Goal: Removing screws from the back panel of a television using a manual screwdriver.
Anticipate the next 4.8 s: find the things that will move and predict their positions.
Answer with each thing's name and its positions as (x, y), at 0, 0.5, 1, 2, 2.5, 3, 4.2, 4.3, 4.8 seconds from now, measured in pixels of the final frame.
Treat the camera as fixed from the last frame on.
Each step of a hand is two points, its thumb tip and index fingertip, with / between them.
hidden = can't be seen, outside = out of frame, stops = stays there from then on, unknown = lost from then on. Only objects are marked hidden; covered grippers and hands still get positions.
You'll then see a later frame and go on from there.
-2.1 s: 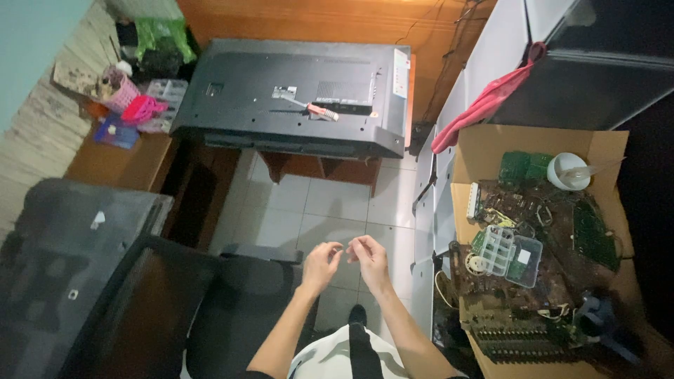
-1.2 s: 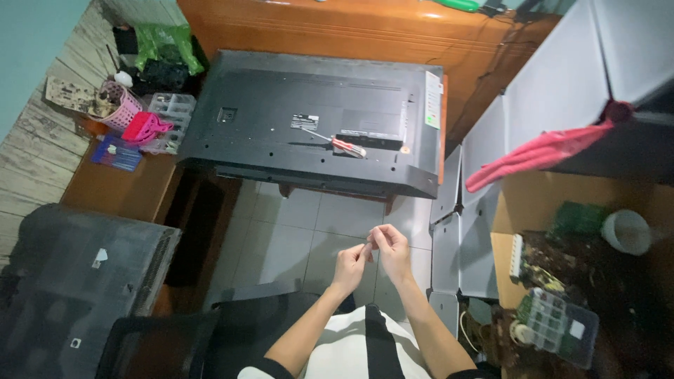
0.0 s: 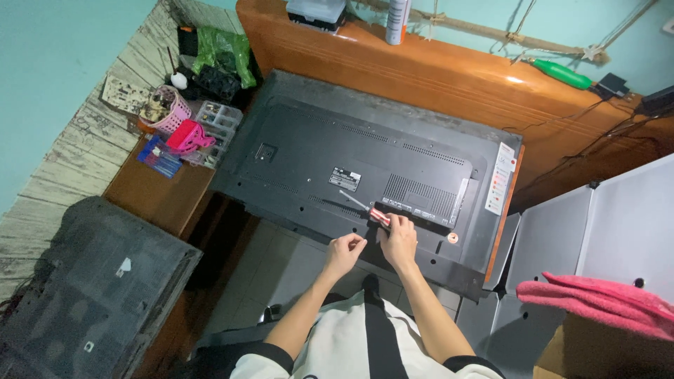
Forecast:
screwdriver with red and white flag-pattern handle: (375, 214) (373, 212) (362, 212) (292, 234) (334, 234) (344, 257) (342, 275) (348, 275) (354, 273)
left hand: (363, 242)/(363, 246) (364, 238)/(365, 239) (319, 205)/(325, 214) (267, 178)/(276, 198) (295, 189)/(309, 186) (234, 184)/(243, 208) (331, 252)/(325, 257) (334, 251)/(328, 255) (343, 256)/(345, 252)
right hand: (381, 231)/(386, 219) (384, 226)/(387, 215) (362, 227)/(365, 221) (285, 249)/(296, 234) (326, 252)/(329, 247) (332, 267)/(332, 262) (339, 287)/(347, 279) (345, 287)/(353, 278) (353, 284)/(359, 276)

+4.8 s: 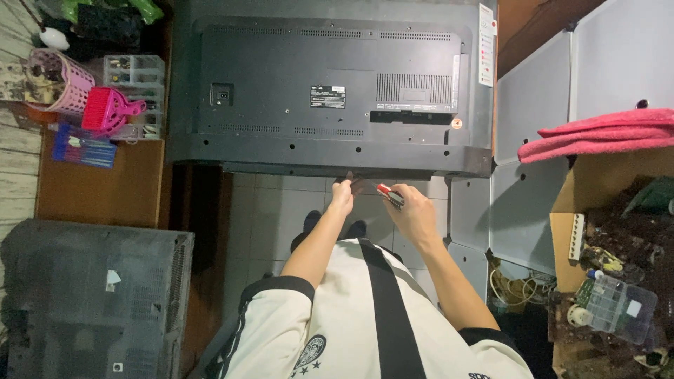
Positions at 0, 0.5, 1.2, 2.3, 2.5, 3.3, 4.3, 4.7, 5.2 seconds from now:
screwdriver with red and white flag-pattern handle: (383, 189) (382, 188) (376, 188) (366, 176) (366, 171) (368, 171) (369, 166) (378, 170) (368, 174)
left hand: (353, 181)/(352, 177) (353, 180)/(345, 181) (355, 181)/(345, 184) (360, 178)/(359, 185) (357, 176)/(367, 180) (375, 174)/(380, 175) (363, 172)/(367, 171) (363, 175)/(367, 179) (367, 168)/(363, 177)
right hand: (387, 200)/(391, 190) (387, 201)/(387, 187) (381, 200)/(381, 186) (363, 187)/(364, 179) (368, 187)/(364, 175) (365, 188)/(363, 174) (362, 181)/(368, 174) (373, 187)/(377, 175) (360, 187)/(365, 179)

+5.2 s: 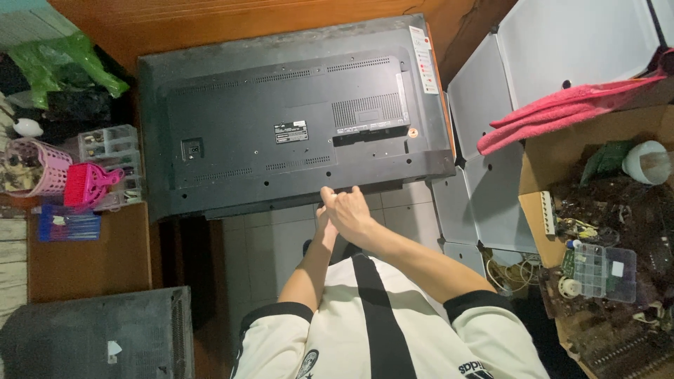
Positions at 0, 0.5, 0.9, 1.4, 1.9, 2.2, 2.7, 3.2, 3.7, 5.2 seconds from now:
screwdriver with red and white flag-pattern handle: (335, 195) (343, 194) (346, 190) (337, 190) (336, 195) (344, 189) (341, 192) (335, 192) (334, 195) (415, 191)
left hand: (337, 190)/(336, 199) (335, 194)/(337, 200) (334, 194)/(337, 199) (332, 193)/(335, 201) (335, 198)/(342, 199) (332, 199)/(338, 199) (326, 201)/(337, 197) (331, 199)/(337, 199) (334, 195)/(338, 198) (372, 154)/(370, 153)
right hand: (330, 209)/(333, 200) (334, 207)/(341, 197) (335, 198)/(345, 192) (335, 203)/(335, 192) (332, 209)/(334, 199) (346, 204)/(343, 190) (328, 203)/(340, 194) (332, 206)/(333, 198) (333, 207)/(332, 201) (431, 213)/(429, 208)

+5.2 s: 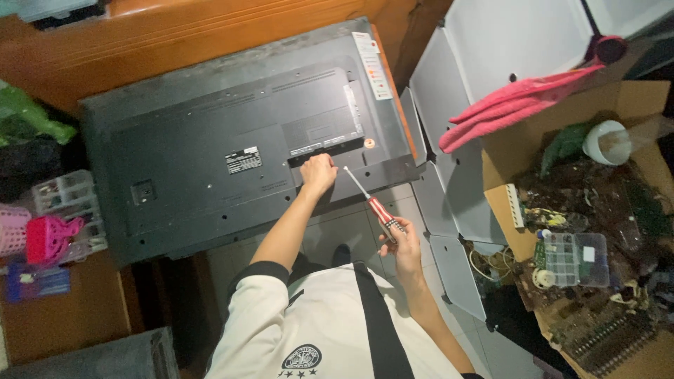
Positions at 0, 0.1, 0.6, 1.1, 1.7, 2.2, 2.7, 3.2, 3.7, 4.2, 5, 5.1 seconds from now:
screwdriver with red and white flag-pattern handle: (375, 205) (376, 207) (370, 210) (348, 230) (339, 241) (329, 247) (314, 254) (316, 251) (307, 243) (301, 223) (300, 211) (296, 210)
small silver screw: hidden hidden (325, 153) (287, 183) (278, 206) (270, 216) (262, 223) (271, 224) (267, 212) (255, 180) (238, 165) (229, 165)
left hand: (334, 167)/(332, 167) (334, 168)/(333, 167) (326, 154)/(326, 154) (286, 182)/(284, 175) (274, 205)/(277, 198) (264, 214)/(268, 207) (255, 221)/(260, 216) (264, 220)/(267, 217) (264, 208)/(265, 205) (259, 186)/(254, 179) (240, 165)/(244, 166) (231, 165)/(234, 163)
right hand: (393, 227)/(392, 220) (393, 228)/(391, 221) (379, 236)/(374, 223) (363, 250)/(359, 237) (357, 262)/(354, 246) (346, 268)/(345, 249) (328, 277)/(331, 257) (329, 271)/(332, 254) (318, 262)/(321, 248) (306, 240)/(311, 231) (301, 228)/(310, 219) (299, 227)/(306, 219)

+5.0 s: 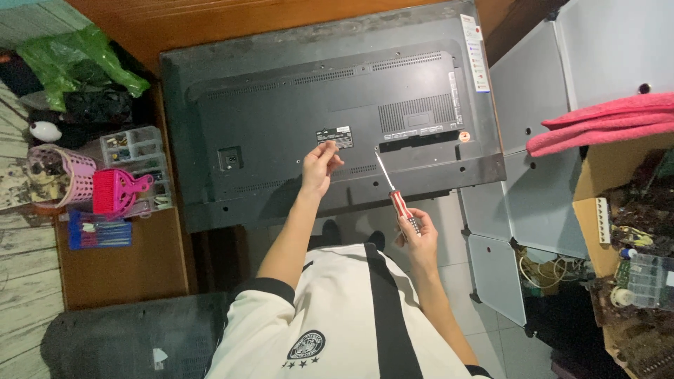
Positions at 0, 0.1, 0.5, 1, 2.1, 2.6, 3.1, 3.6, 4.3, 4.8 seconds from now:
screwdriver with red and white flag-pattern handle: (398, 200) (395, 199) (385, 197) (377, 198) (378, 198) (368, 198) (366, 203) (370, 205) (399, 194) (469, 175)
small silver screw: (334, 144) (328, 144) (318, 140) (309, 141) (323, 139) (324, 142) (331, 155) (338, 157) (370, 142) (427, 137)
left hand: (334, 145)/(336, 145) (327, 143)/(330, 142) (314, 143)/(319, 139) (303, 141)/(310, 141) (322, 140)/(320, 143) (321, 136)/(326, 147) (330, 145)/(333, 156) (339, 147)/(339, 157) (369, 135)/(372, 145) (425, 133)/(427, 135)
right hand: (400, 218)/(405, 210) (398, 217)/(402, 209) (389, 217)/(394, 208) (381, 216)/(385, 208) (380, 215)/(384, 208) (376, 217)/(378, 205) (373, 222)/(376, 209) (373, 228)/(382, 212) (403, 212)/(409, 200) (472, 197)/(480, 182)

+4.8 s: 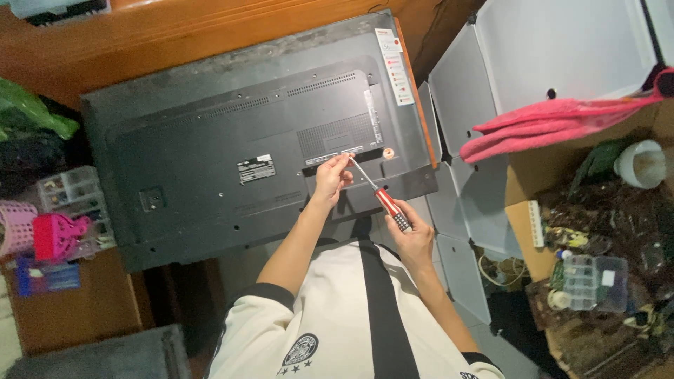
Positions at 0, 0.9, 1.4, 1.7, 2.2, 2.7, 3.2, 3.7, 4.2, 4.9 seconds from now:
screwdriver with red and white flag-pattern handle: (383, 198) (426, 172) (426, 167) (423, 163) (415, 159) (415, 159) (409, 148) (414, 138) (408, 142) (406, 145)
small silver screw: (351, 157) (386, 154) (386, 155) (388, 154) (388, 154) (388, 153) (389, 152) (392, 152) (391, 152) hidden
left hand: (347, 155)/(352, 155) (382, 158)/(385, 157) (381, 161)/(382, 156) (382, 160)/(385, 155) (382, 158)/(386, 154) (382, 158)/(386, 153) (382, 158)/(386, 153) (386, 157)/(388, 152) stops
right hand: (387, 220)/(394, 204) (431, 185)/(434, 173) (432, 178)/(436, 169) (428, 176)/(432, 165) (421, 170)/(421, 159) (423, 169)/(422, 158) (413, 156)/(422, 144) (411, 145)/(407, 141) (408, 146)/(414, 142) (401, 151)/(408, 142)

